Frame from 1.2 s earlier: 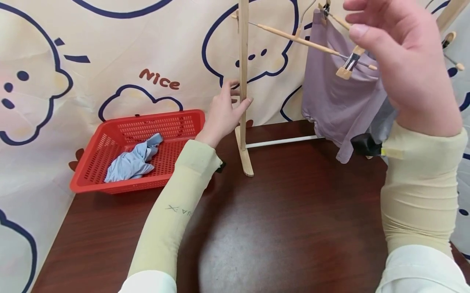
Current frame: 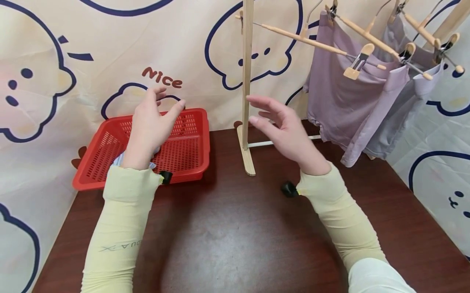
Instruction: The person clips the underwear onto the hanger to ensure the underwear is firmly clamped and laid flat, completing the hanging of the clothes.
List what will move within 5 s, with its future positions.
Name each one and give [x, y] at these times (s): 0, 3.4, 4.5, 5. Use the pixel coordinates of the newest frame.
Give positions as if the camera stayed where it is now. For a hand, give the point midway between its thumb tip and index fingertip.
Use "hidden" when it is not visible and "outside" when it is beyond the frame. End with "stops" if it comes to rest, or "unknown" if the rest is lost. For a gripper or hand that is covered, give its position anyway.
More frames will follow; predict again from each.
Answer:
light blue underwear: [120, 160] [158, 150] [198, 130] [221, 137]
left hand: [169, 93] [140, 127] [177, 89] [204, 102]
right hand: [244, 109] [194, 169] [215, 131] [235, 128]

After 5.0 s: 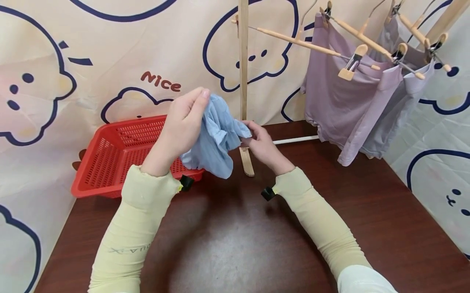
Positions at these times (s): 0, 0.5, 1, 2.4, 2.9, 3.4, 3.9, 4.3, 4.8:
light blue underwear: [215, 137] [245, 158] [255, 159] [247, 156] [273, 142] [266, 137] [264, 142] [266, 147] [273, 152]
left hand: [201, 104] [231, 131] [234, 127] [245, 115] [229, 128] [208, 100] [213, 104] [219, 109] [211, 109]
right hand: [233, 130] [255, 123] [254, 129] [251, 127] [289, 103] [310, 103] [302, 106] [311, 104] [335, 134]

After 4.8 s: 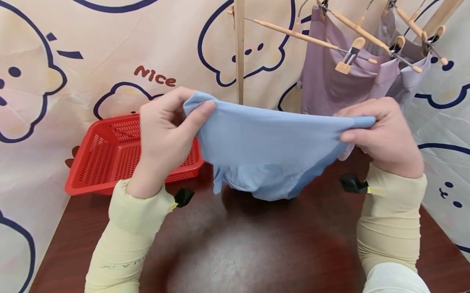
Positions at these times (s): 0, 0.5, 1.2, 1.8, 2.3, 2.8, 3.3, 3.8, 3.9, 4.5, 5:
light blue underwear: [270, 148] [269, 217] [267, 203] [265, 203] [267, 203] [270, 203] [271, 208] [271, 209] [271, 210] [266, 216] [265, 216]
left hand: [206, 104] [225, 143] [228, 141] [228, 202] [237, 212] [245, 246] [250, 223] [242, 213] [240, 214] [238, 173] [233, 171]

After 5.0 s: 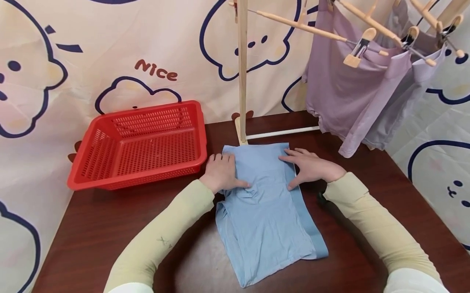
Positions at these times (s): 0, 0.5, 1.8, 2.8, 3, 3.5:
wooden clip hanger: [302, 25] [302, 25] [302, 25] [302, 25] [302, 25] [290, 22]
left hand: [235, 168] [227, 148] [242, 91] [243, 79] stops
right hand: [279, 172] [277, 170] [280, 135] [294, 36] [301, 6] [287, 22]

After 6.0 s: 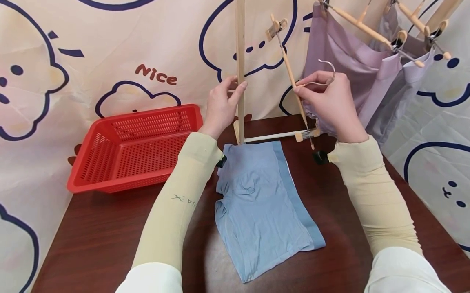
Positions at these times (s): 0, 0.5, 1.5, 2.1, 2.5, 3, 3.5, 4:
wooden clip hanger: [295, 87] [297, 106] [301, 147] [301, 172] [300, 181] [302, 183] stops
left hand: [240, 82] [241, 82] [234, 112] [247, 156] [244, 172] stops
right hand: [291, 87] [293, 106] [299, 146] [297, 168] [297, 177] [299, 180] [311, 171] [320, 181]

